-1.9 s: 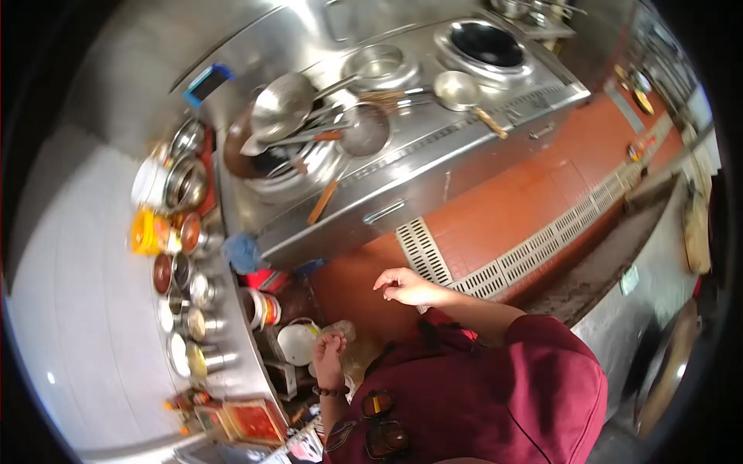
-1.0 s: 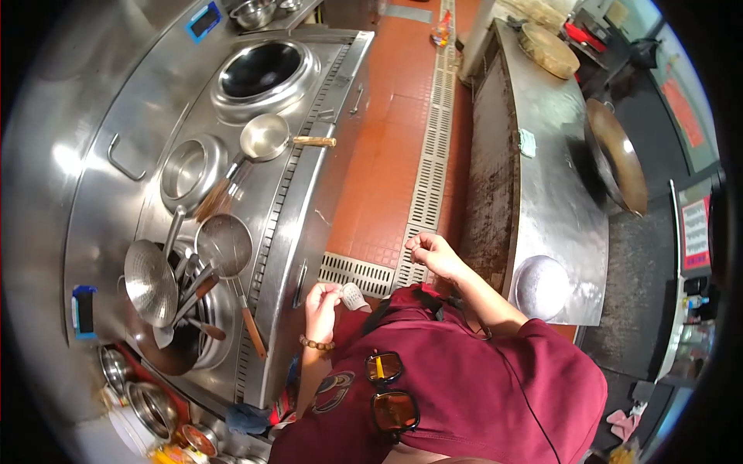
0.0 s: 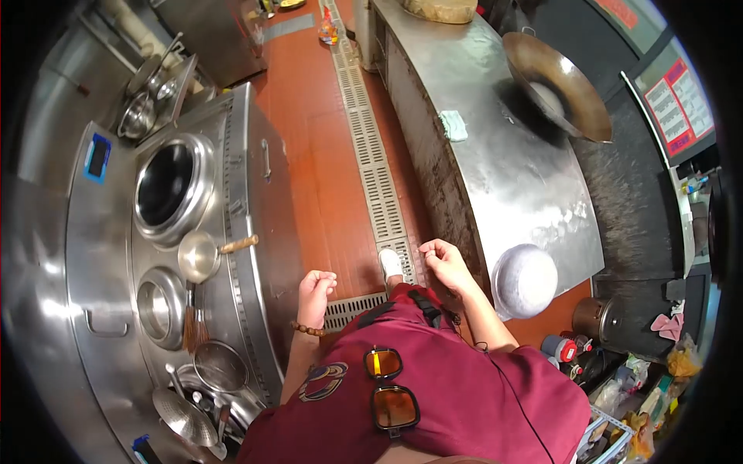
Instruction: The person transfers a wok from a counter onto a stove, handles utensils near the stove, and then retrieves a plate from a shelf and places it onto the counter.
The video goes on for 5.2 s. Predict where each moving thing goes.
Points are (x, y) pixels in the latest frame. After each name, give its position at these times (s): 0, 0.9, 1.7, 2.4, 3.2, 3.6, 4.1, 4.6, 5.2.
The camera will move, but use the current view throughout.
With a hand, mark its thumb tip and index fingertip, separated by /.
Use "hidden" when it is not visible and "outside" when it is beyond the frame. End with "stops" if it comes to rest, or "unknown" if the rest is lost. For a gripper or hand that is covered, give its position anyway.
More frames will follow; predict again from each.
large brown two-handled wok: (557, 87) (557, 87) (557, 87) (557, 87) (557, 87) (557, 87) (551, 87) (547, 82) (457, 12)
left hand: (329, 277)/(330, 277) (363, 170)/(363, 172) (328, 96)/(326, 96) (353, 79)/(352, 80) (490, 18)/(492, 19) (525, 22)/(520, 23) (534, 25)/(527, 31) (527, 14)/(525, 25) outside
right hand: (427, 257)/(420, 251) (451, 181)/(449, 178) (423, 117)/(430, 117) (463, 122)/(467, 125) (608, 154)/(603, 160) (617, 143)/(610, 154) (613, 146)/(606, 154) (613, 148)/(606, 149) (560, 21)/(560, 28)

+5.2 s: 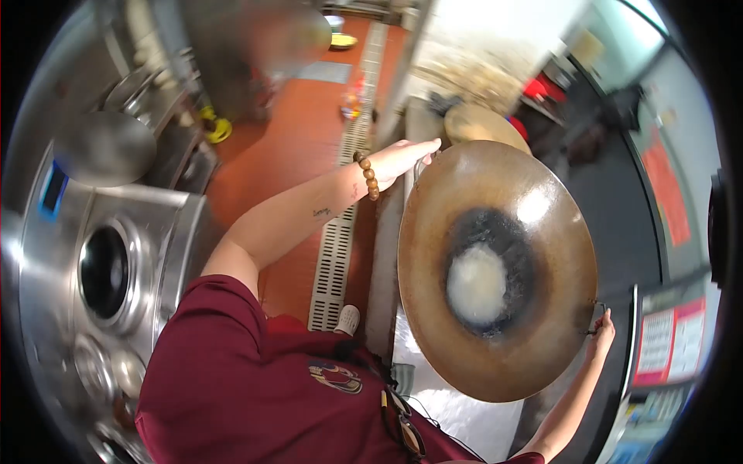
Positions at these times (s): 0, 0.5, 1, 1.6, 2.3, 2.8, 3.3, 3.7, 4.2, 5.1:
large brown two-handled wok: (497, 270) (218, 180) (103, 253) (93, 268) stops
left hand: (439, 142)/(435, 160) (85, 203)/(100, 207) (51, 312)/(58, 312) (62, 335)/(69, 334) (72, 351)/(78, 359) (184, 360)/(194, 363) (189, 357)/(195, 354) (253, 400)/(257, 395) (269, 434)/(278, 430) outside
right hand: (610, 310)/(602, 322) (401, 82)/(404, 101) (130, 136)/(132, 144) (100, 171)/(105, 177) (96, 176)/(106, 179) (189, 159)/(195, 160) (122, 229)/(135, 221) (138, 315)/(148, 301) (164, 379)/(167, 360) outside/(162, 460)

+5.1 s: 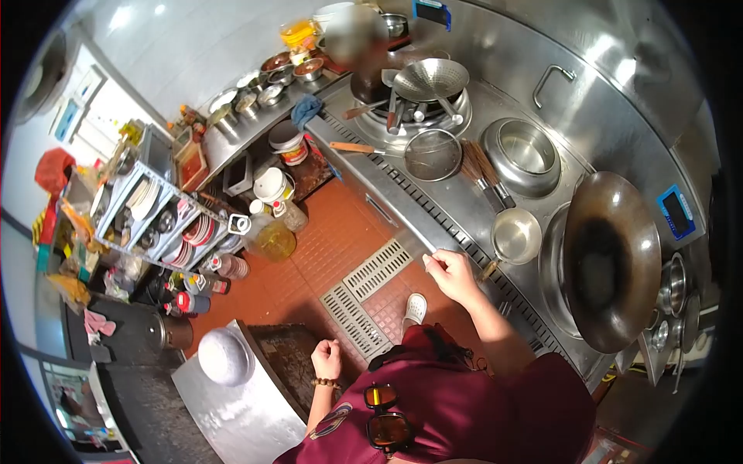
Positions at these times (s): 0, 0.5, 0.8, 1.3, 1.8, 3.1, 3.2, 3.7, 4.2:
perforated steel skimmer: (431, 79) (431, 79) (431, 79) (431, 79) (427, 78) (591, 146) (613, 181) (629, 286) (625, 297)
left hand: (336, 342)/(337, 350) (367, 262)/(363, 268) (376, 243)/(374, 247) (369, 194)/(367, 199) (350, 187)/(349, 192) (399, 237)/(394, 242) (406, 247)/(400, 251) (416, 284)/(409, 287) (403, 299)/(398, 301)
right hand: (428, 259)/(433, 267) (478, 219)/(479, 226) (479, 188)/(480, 190) (460, 106)/(459, 125) (443, 109)/(442, 114) (561, 264)/(565, 266) (569, 297)/(574, 299) (582, 354)/(579, 362) (585, 351)/(585, 358)

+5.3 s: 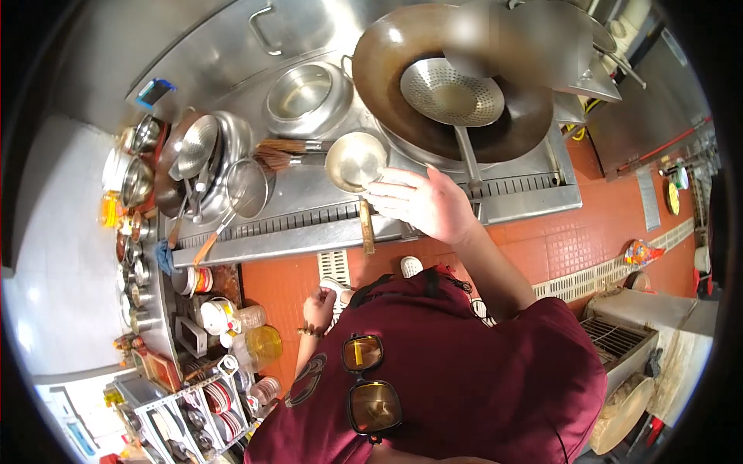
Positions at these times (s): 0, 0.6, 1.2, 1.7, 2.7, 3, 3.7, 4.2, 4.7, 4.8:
left hand: (333, 292)/(331, 293) (346, 254)/(347, 253) (382, 229)/(387, 231) (392, 236)/(397, 239) (394, 236)/(398, 231) (367, 233)/(371, 231) (254, 257)/(255, 253) (221, 269)/(222, 266) (209, 273)/(211, 271) (208, 274)/(209, 272)
right hand: (430, 165)/(383, 174) (424, 179)/(369, 189) (433, 216)/(387, 217) (462, 199)/(454, 182) (517, 210)/(512, 205) (480, 199)/(470, 195) (273, 193)/(266, 201) (210, 187)/(206, 192) (195, 184)/(201, 192) (197, 184)/(202, 191)

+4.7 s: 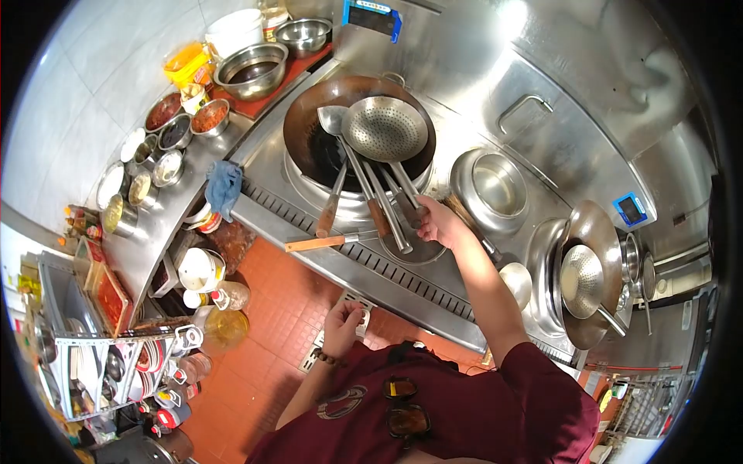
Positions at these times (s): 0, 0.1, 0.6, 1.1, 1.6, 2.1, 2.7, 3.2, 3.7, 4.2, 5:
perforated steel skimmer: (384, 129) (384, 128) (384, 128) (401, 127) (559, 185) (605, 278) (583, 287) stops
left hand: (360, 311)/(362, 309) (356, 310)/(359, 308) (349, 313)/(351, 311) (385, 325)/(388, 322) (478, 351)/(480, 349) (508, 372)/(509, 369) (505, 376)/(505, 376) (507, 377)/(507, 378) (509, 375)/(510, 375) (518, 378)/(519, 376) (557, 383)/(557, 380)
right hand: (419, 199)/(416, 214) (414, 198)/(411, 210) (416, 192)/(417, 202) (471, 223)/(468, 237) (592, 341)/(585, 347) (595, 360)/(590, 365) (587, 340)/(582, 348) (576, 327)/(567, 331) (548, 360)/(548, 361) (556, 369)/(557, 371) (560, 375)/(554, 379)

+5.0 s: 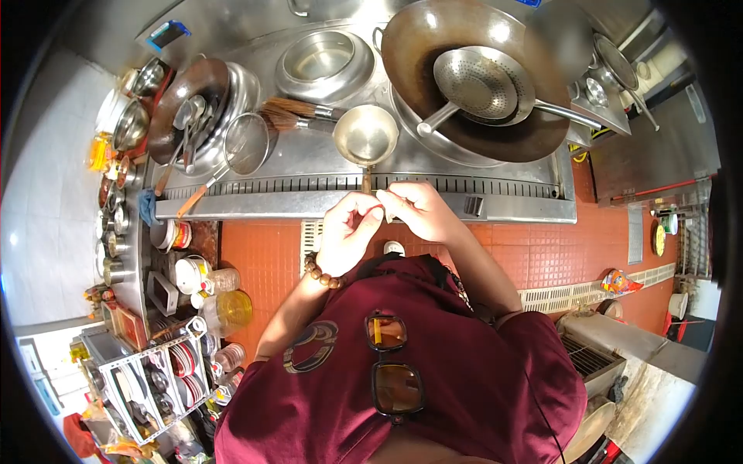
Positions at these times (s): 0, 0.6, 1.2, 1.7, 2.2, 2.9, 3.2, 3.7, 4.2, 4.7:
left hand: (378, 213)/(380, 209) (381, 218)/(383, 216) (379, 226)/(380, 223) (370, 221)/(372, 221) (380, 221)/(383, 223) (392, 215)/(393, 217) (400, 212)/(403, 211) (402, 211)/(404, 213) (415, 218)/(417, 218) (406, 218)/(408, 219)
right hand: (384, 200)/(390, 211) (386, 209)/(390, 220) (382, 214)/(387, 227) (377, 213)/(386, 226) (385, 211)/(389, 225) (400, 207)/(401, 218) (406, 201)/(410, 214) (413, 205)/(419, 210) (423, 208)/(423, 223) (416, 209)/(421, 222)

